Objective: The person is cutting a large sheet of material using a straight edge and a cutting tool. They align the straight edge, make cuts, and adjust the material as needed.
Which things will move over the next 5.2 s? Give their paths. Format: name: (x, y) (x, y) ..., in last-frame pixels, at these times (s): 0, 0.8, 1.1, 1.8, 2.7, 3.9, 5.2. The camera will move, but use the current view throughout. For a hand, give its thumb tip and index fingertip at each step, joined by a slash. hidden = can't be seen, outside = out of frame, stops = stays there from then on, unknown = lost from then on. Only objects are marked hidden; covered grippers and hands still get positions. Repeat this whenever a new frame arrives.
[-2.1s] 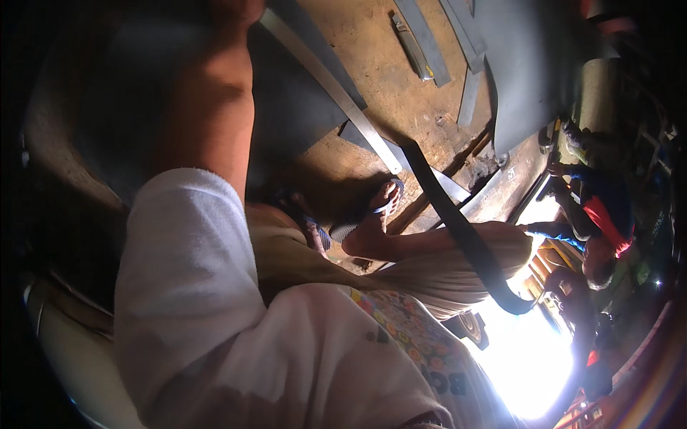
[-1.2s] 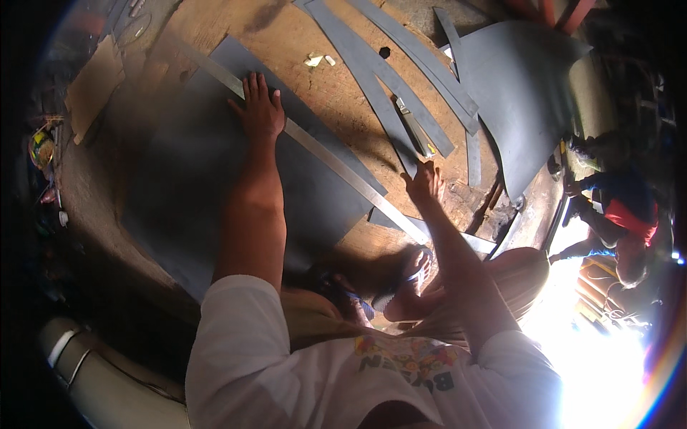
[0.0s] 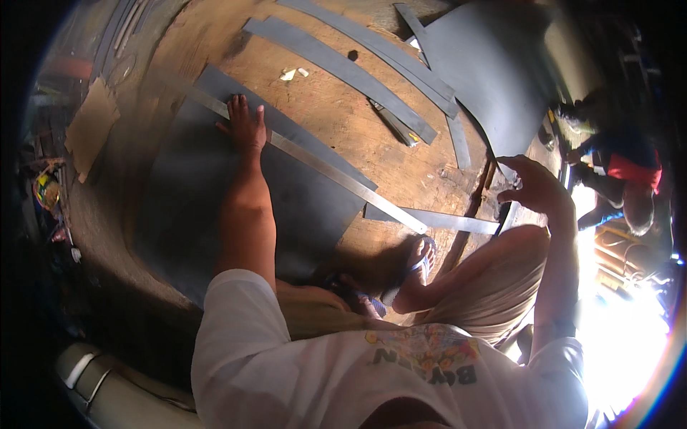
long steel ruler: (281, 143) (261, 134) stops
left hand: (261, 107)/(240, 96) (300, 131)/(290, 87) (342, 176)/(331, 144) (295, 219)/(232, 171) outside outside (236, 269)/(233, 264)
right hand: (501, 199)/(500, 159) (383, 199)/(381, 160) (379, 160)/(381, 130) (438, 106)/(432, 74) (370, 164)/(365, 144) (369, 170)/(363, 149) (369, 181)/(362, 163)

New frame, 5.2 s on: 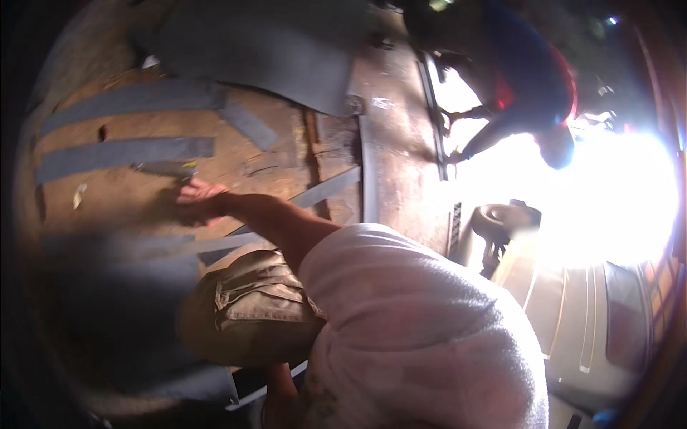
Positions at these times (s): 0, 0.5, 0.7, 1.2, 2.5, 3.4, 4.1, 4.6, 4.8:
large dark gray rectangular sheet: (118, 322) (118, 322) (118, 322) (118, 322) (152, 311) (141, 310) (142, 305) (134, 312) (134, 312)
left hand: (170, 361)/(169, 354) (152, 332)/(149, 327) (152, 333)/(147, 329) (151, 333)/(144, 329) (234, 352)/(222, 335) (226, 336)/(227, 328) (236, 311)/(242, 305) (173, 334)/(166, 332) (123, 344)/(111, 341)
right hand: (198, 225)/(180, 216) (191, 182)/(179, 183) (191, 194)/(181, 190) (192, 184)/(179, 182) (203, 195)/(182, 183) (204, 202)/(182, 190) (207, 206)/(179, 196) (203, 211)/(177, 201) (204, 203)/(179, 194)

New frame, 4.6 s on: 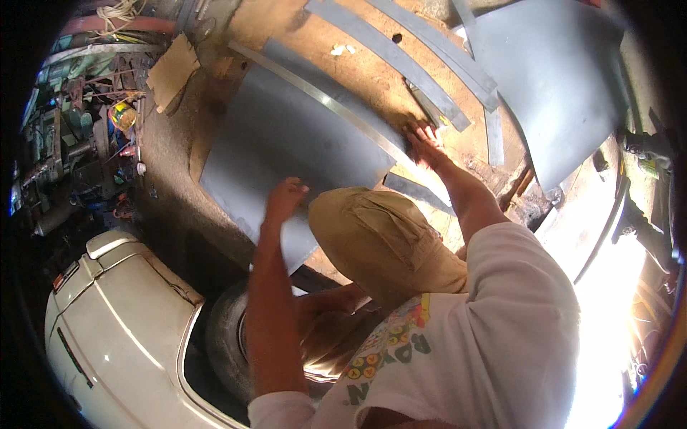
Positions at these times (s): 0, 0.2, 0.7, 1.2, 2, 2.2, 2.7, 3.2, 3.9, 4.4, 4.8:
long steel ruler: (332, 104) (332, 104) (332, 104) (335, 103) (361, 129) (350, 125) (317, 127) (310, 119) (321, 130) stops
long gray cut strip: (395, 56) (395, 56) (395, 56) (395, 56) (395, 56) (395, 56) (385, 49) (372, 44) (354, 88) (332, 94) (345, 99)
left hand: (304, 187)/(298, 181) (268, 147)/(258, 136) (340, 110)/(315, 89) (342, 93)/(319, 80) (330, 93)/(308, 80) (329, 95)/(308, 81) (318, 115)/(301, 99) (320, 113)/(302, 98) (349, 44)/(363, 45) (322, 62)/(292, 58) (324, 62)/(295, 55)
right hand: (413, 153)/(404, 128) (418, 150)/(409, 126) (452, 160)/(452, 146) (422, 183)/(432, 172) (446, 212)/(456, 197) (458, 198)/(467, 181) (454, 110)/(465, 99) (460, 105)/(467, 99) (432, 160)/(431, 151) (400, 160)/(410, 141) (408, 162)/(421, 146)

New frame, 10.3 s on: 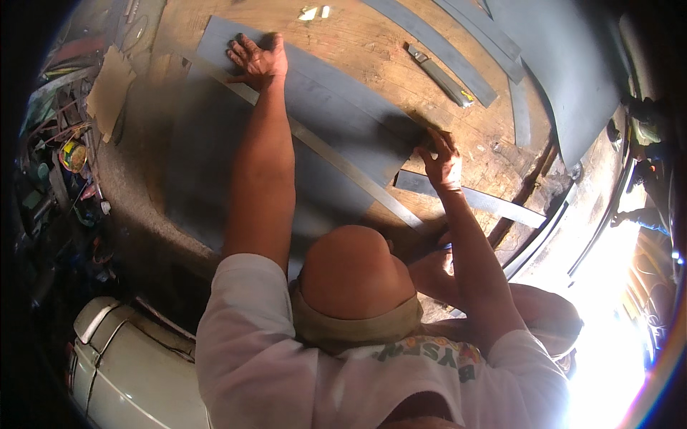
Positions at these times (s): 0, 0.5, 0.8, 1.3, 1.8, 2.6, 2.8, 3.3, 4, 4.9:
long gray cut strip: (327, 77) (328, 78) (327, 78) (331, 81) (330, 78) (335, 82) (337, 80) (326, 77) (341, 75) (350, 85)
small pale chalk piece: (325, 12) (325, 12) (325, 12) (325, 12) (325, 12) (325, 12) (325, 12) (325, 12) (351, 9) (398, 134)
right hand: (418, 148)/(429, 128) (417, 151)/(430, 128) (415, 149)/(428, 128) (417, 149)/(428, 129) (418, 149)/(430, 129) (441, 102)/(452, 83) (439, 90)/(447, 71) (397, 82)/(396, 62) (349, 18)/(341, 12) (408, 135)/(405, 128)

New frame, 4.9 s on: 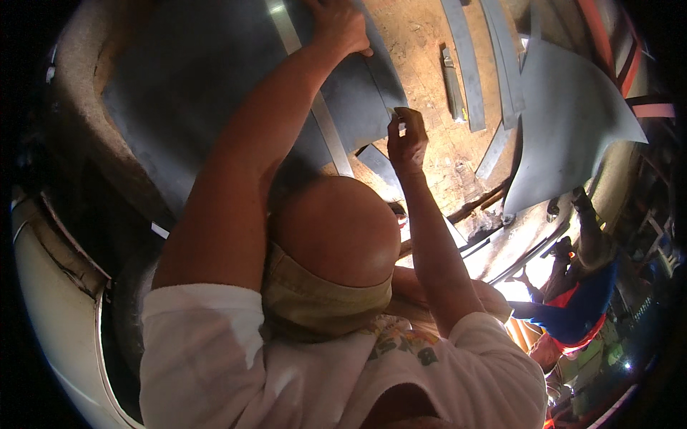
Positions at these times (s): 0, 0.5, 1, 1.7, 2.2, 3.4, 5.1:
long steel ruler: (301, 62) (301, 62) (301, 62) (301, 62) (301, 62) (301, 62) (295, 34)
long gray cut strip: (371, 45) (373, 50) (375, 52) (376, 54) outside outside (471, 1)
small pale chalk piece: (394, 113) (388, 115) (390, 112) (411, 105) outside outside hidden
left hand: (368, 53)/outside (368, 51)/outside (367, 49)/outside (369, 51)/outside (361, 54)/outside (382, 38)/(363, 1) (282, 21)/outside
right hand: (396, 117)/(398, 110) (393, 124)/(390, 117) (391, 121)/(390, 116) (413, 114)/(415, 104) outside outside (418, 94)/(443, 88)

